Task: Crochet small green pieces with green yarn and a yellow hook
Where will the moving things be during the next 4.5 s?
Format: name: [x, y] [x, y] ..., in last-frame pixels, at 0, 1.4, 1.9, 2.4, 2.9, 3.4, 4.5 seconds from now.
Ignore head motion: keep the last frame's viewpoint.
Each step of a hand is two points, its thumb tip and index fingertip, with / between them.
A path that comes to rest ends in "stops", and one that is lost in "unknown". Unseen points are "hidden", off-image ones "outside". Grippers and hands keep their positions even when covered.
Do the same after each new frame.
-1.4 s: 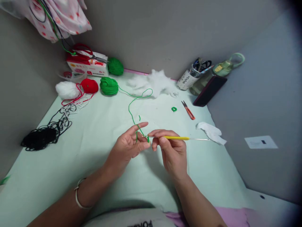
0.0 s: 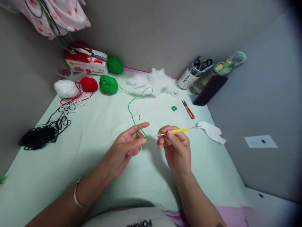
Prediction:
yellow crochet hook: [178, 131] [175, 145] [166, 156] [165, 160] [176, 135] [185, 135] [184, 135]
right hand: [166, 131]/[162, 134] [156, 140]/[152, 137] [153, 141]/[147, 137] [154, 141]/[148, 135] [158, 134]/[153, 133] [168, 134]/[162, 135] [166, 134]/[160, 133]

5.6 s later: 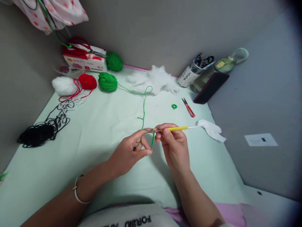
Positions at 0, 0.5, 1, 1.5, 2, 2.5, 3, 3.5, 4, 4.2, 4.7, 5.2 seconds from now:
yellow crochet hook: [177, 129] [178, 132] [173, 139] [175, 134] [176, 126] [174, 154] [175, 136] [173, 144] [173, 134] [174, 135] [179, 129] [178, 127]
green yarn crochet work: [153, 136] [147, 132] [148, 135] [149, 135] [149, 137] [144, 135] [147, 135] stops
left hand: [153, 150]/[154, 130] [138, 123]/[151, 127] [149, 136]/[147, 121] [149, 137]/[150, 123] [147, 137]/[149, 124] [147, 135]/[145, 121] [148, 136]/[149, 124] [147, 134]/[150, 125] [148, 135]/[150, 128] stops
right hand: [164, 128]/[160, 128] [161, 131]/[157, 130] [155, 136]/[149, 134] [160, 133]/[155, 131] [166, 127]/[160, 132] [154, 145]/[146, 140] [160, 134]/[154, 133] [155, 139]/[149, 135] [159, 132]/[154, 132] [159, 133]/[153, 132] [166, 129]/[160, 130] [167, 127]/[161, 131]

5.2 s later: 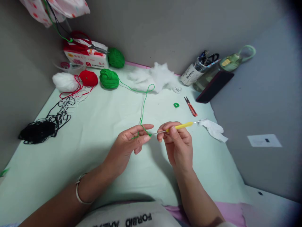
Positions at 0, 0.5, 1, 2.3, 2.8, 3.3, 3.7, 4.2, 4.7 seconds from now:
yellow crochet hook: [182, 126] [182, 127] [178, 127] [180, 135] [182, 129] [165, 159] [177, 130] [177, 126] [173, 129]
green yarn crochet work: [150, 134] [150, 135] [150, 135] [145, 131] [145, 132] [142, 135] [151, 134] stops
left hand: [151, 135]/[153, 127] [151, 136]/[153, 128] [151, 136]/[152, 127] [145, 132]/[147, 120] [146, 133]/[150, 124] [151, 136]/[148, 121] [150, 135]/[152, 124] [149, 135]/[153, 125] [150, 137]/[153, 124]
right hand: [170, 126]/[164, 129] [170, 128]/[164, 132] [167, 127]/[161, 131] [164, 132]/[159, 132] [170, 127]/[164, 130] [154, 141]/[147, 133] [164, 129]/[159, 128] [166, 126]/[161, 129] [162, 128]/[155, 131]

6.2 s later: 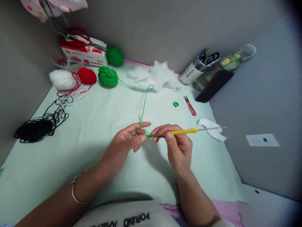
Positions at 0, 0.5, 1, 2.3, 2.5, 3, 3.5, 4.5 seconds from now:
yellow crochet hook: [184, 132] [186, 136] [161, 161] [186, 134] [173, 144] [177, 128] [183, 127] [161, 163]
green yarn crochet work: [150, 136] [148, 133] [145, 131] [146, 130] [147, 134] [153, 135] [152, 137] [145, 133]
left hand: [148, 135]/[150, 125] [146, 133]/[149, 123] [149, 133]/[149, 122] [146, 131]/[149, 123] [148, 135]/[145, 118] [150, 135]/[152, 124] [148, 134]/[151, 126] [149, 132]/[144, 120]
right hand: [168, 132]/[158, 135] [167, 134]/[159, 134] [151, 141]/[142, 136] [169, 131]/[163, 131] [154, 136]/[148, 132] [167, 127]/[160, 129] [170, 128]/[162, 131] [152, 144]/[143, 138]

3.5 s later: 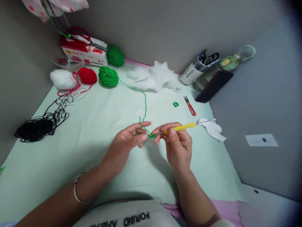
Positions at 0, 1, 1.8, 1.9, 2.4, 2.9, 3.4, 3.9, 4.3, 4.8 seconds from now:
yellow crochet hook: [183, 127] [161, 162] [185, 142] [187, 135] [180, 139] [186, 136] [181, 144] [177, 145] [177, 125] [177, 124]
green yarn crochet work: [152, 136] [146, 132] [149, 132] [149, 133] [150, 134] [146, 131] [148, 132] [151, 134] stops
left hand: [149, 133]/[152, 126] [149, 131]/[145, 119] [148, 130]/[149, 121] [147, 130]/[148, 121] [148, 133]/[150, 124] [146, 128]/[149, 122] [148, 132]/[151, 123] [150, 133]/[149, 120] [149, 133]/[151, 125] [148, 133]/[152, 125]
right hand: [171, 128]/[162, 131] [152, 144]/[144, 137] [165, 138]/[158, 134] [171, 134]/[164, 134] [159, 136]/[153, 134] [169, 132]/[163, 131] [162, 135]/[157, 132] [158, 136]/[152, 133] [168, 124]/[160, 129] [169, 124]/[162, 130]

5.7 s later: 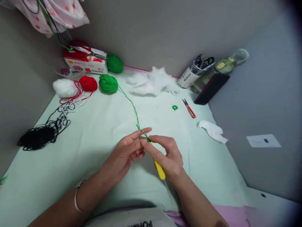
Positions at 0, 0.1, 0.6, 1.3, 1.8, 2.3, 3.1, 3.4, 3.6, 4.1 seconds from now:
yellow crochet hook: [160, 170] [180, 157] [179, 143] [174, 148] [169, 150] [162, 170] [183, 136] [177, 143] [159, 168] [163, 161]
left hand: [148, 138]/[151, 129] [146, 136]/[150, 129] [147, 138]/[150, 130] [148, 138]/[144, 124] [148, 137]/[142, 124] [149, 138]/[144, 125] [145, 136]/[145, 125] [149, 140]/[149, 128] [149, 140]/[149, 128] [149, 140]/[142, 120]
right hand: [151, 149]/[142, 145] [159, 146]/[152, 141] [161, 139]/[153, 139] [155, 142]/[148, 140] [153, 145]/[149, 138] [153, 151]/[144, 142] [171, 134]/[162, 136] [158, 141]/[151, 139] [150, 148]/[141, 143] [152, 145]/[145, 140]

